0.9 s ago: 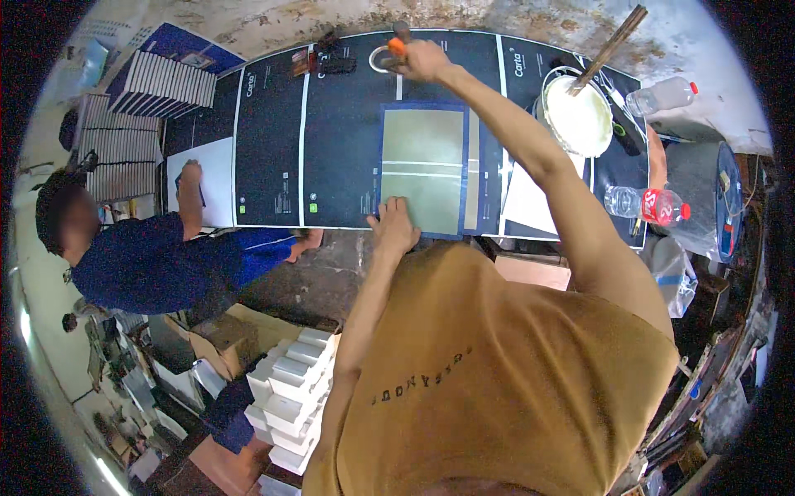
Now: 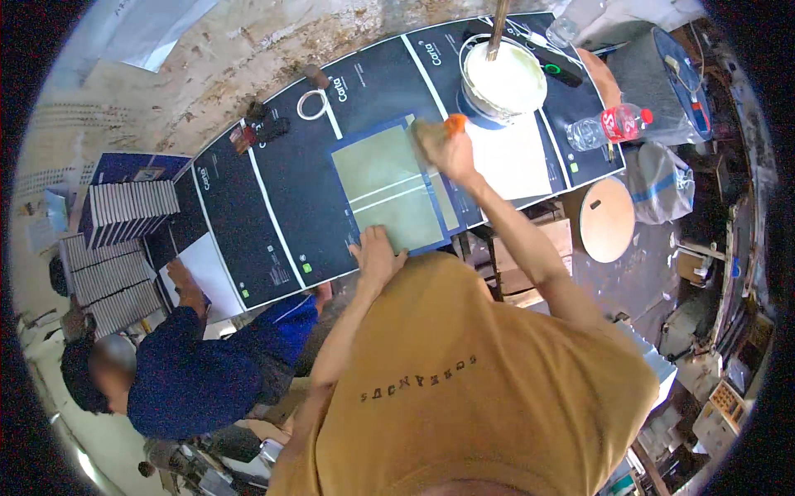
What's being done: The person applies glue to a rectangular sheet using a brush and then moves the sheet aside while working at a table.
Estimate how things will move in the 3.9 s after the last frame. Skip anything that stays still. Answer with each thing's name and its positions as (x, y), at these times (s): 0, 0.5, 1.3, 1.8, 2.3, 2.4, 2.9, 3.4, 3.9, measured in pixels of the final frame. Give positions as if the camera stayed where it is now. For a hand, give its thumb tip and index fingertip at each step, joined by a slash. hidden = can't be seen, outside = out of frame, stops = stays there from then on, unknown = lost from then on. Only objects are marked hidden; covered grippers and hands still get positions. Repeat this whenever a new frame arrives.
wide glue brush with orange handle: (437, 136) (469, 222) (449, 235) (578, 277) (371, 176) (318, 195) (305, 214) (295, 231) (290, 228)
blue-edged green book cover sheet: (386, 192) (387, 188) (392, 187) (315, 219) (291, 233) stops
left hand: (403, 251)/(382, 228) (405, 250)/(384, 231) (358, 193)/(357, 196) (286, 231)/(287, 229) (275, 258)/(262, 253) (289, 269)/(272, 262) (299, 275)/(281, 268) stops
right hand: (419, 139)/(426, 138) (466, 217)/(475, 218) (448, 231)/(462, 234) (584, 268)/(584, 267) (371, 177)/(380, 171) (311, 199)/(321, 193) (294, 215)/(306, 212) (301, 229)/(296, 227) (282, 224)/(294, 216)

